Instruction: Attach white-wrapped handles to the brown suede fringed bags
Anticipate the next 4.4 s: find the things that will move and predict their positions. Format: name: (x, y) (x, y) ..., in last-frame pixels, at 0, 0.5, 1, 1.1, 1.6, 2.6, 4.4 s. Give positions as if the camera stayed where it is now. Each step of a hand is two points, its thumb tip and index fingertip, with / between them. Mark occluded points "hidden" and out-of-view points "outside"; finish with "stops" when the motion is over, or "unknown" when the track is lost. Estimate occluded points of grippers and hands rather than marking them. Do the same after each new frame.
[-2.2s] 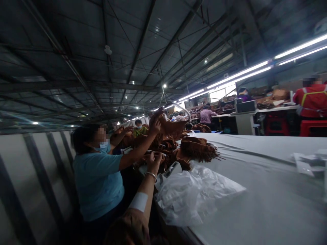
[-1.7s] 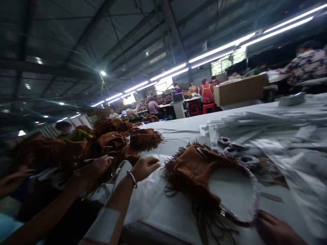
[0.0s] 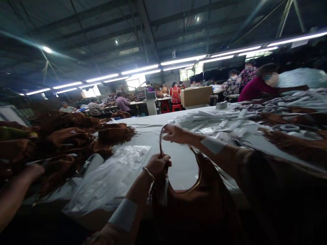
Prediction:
brown suede fringed bag with white-wrapped handle: (194, 208) (185, 189) (181, 175) (180, 175) (182, 175) (198, 185) (182, 172)
left hand: (171, 154)/(170, 156) (165, 153)/(163, 159) (167, 167)/(165, 165) (166, 167)/(163, 164) (171, 171)/(168, 163) (163, 194)/(161, 181) (161, 155)/(162, 159)
right hand: (165, 137)/(163, 134) (172, 167)/(170, 163) (169, 170)/(168, 171) (170, 169)/(170, 170) (167, 161)/(165, 157) (223, 170)/(222, 167) (193, 156)/(197, 159)

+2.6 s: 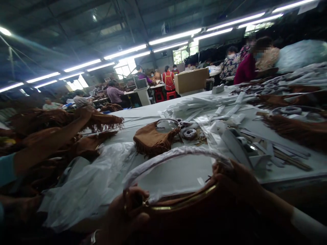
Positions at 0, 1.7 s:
brown suede fringed bag with white-wrapped handle: (186, 221) (174, 182)
left hand: (143, 222)/(142, 202) (149, 157)/(151, 161)
right hand: (221, 182)/(220, 176) (187, 153)/(191, 156)

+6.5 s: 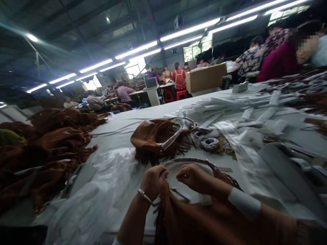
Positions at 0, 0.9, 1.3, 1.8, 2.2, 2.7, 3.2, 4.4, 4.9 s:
brown suede fringed bag with white-wrapped handle: (197, 221) (194, 216) (195, 216) (191, 223) (187, 223) (189, 222) (189, 223) (186, 221) (187, 220)
small white hang tag on string: hidden hidden (150, 178) (155, 186) (160, 197) (162, 196) (163, 199) (164, 200) (160, 194)
left hand: (167, 174)/(168, 178) (161, 179)/(163, 182) (154, 174)/(156, 175) (155, 181)/(154, 185) (159, 193)/(161, 198) (161, 194)/(160, 201) (159, 190)/(159, 193) (151, 186)/(153, 193) (157, 192)/(164, 188)
right hand: (178, 180)/(178, 184) (162, 178)/(161, 172) (175, 185)/(173, 186) (173, 190)/(167, 185) unknown

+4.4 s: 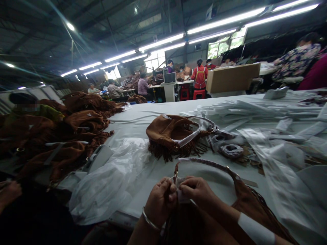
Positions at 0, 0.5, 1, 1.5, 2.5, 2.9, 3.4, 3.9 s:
brown suede fringed bag with white-wrapped handle: (207, 225) (209, 224) (210, 220) (217, 229) (251, 204) (252, 201) (229, 219) (225, 220)
small white hang tag on string: (182, 196) (179, 189) (149, 175) hidden hidden hidden hidden hidden
coiled white-wrapped strap: (231, 150) (231, 150) (231, 150) (231, 150) (228, 147) (237, 137) (207, 168) (201, 168)
left hand: (171, 179)/(171, 186) (178, 187)/(183, 184) (148, 174)/(149, 182) (203, 165)/(204, 157) (208, 151)/(197, 159) (207, 149)/(198, 158) (217, 163)/(208, 163) (206, 164)/(200, 164)
right hand: (181, 186)/(183, 194) (180, 178)/(172, 179) (213, 170)/(209, 164) (214, 166)/(212, 165) (229, 152)/(225, 150) (244, 139)/(238, 134) (212, 180)/(207, 171) (216, 180)/(210, 171)

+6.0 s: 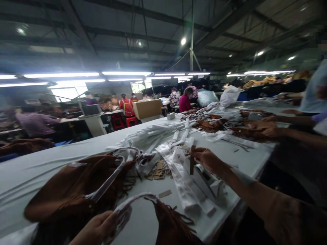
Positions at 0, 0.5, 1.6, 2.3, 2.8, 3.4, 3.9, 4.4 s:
brown suede fringed bag with white-wrapped handle: hidden outside outside outside outside outside outside (172, 242)
coiled white-wrapped strap: hidden (117, 220) (117, 221) (119, 225) (118, 228) (122, 222) (124, 216) (126, 211)
thin brown cardboard strip: (193, 160) (134, 223) (116, 215) (115, 218) (116, 225) hidden hidden hidden
right hand: (190, 152)/(191, 155) (141, 226)/(145, 222) (117, 212)/(118, 218) (115, 220)/(117, 216) (114, 220)/(117, 227) (154, 197)/(148, 191) (216, 177)/(216, 180) (228, 196)/(232, 203)

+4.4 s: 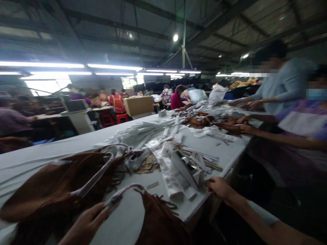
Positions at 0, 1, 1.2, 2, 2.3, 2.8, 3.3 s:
brown suede fringed bag with white-wrapped handle: (156, 225) outside outside outside outside hidden outside
coiled white-wrapped strap: (113, 202) (105, 208) (106, 207) (102, 220) (103, 209) (142, 210) (215, 227)
left hand: (114, 208)/(111, 216) (105, 221)/(109, 218) (102, 225)/(110, 219) (104, 210)/(108, 219) (105, 206)/(104, 208) (145, 205)/(132, 200) unknown
right hand: (207, 183)/(211, 189) (109, 212)/(114, 219) (113, 210)/(117, 220) (103, 212)/(106, 217) (135, 222)/(135, 216) unknown

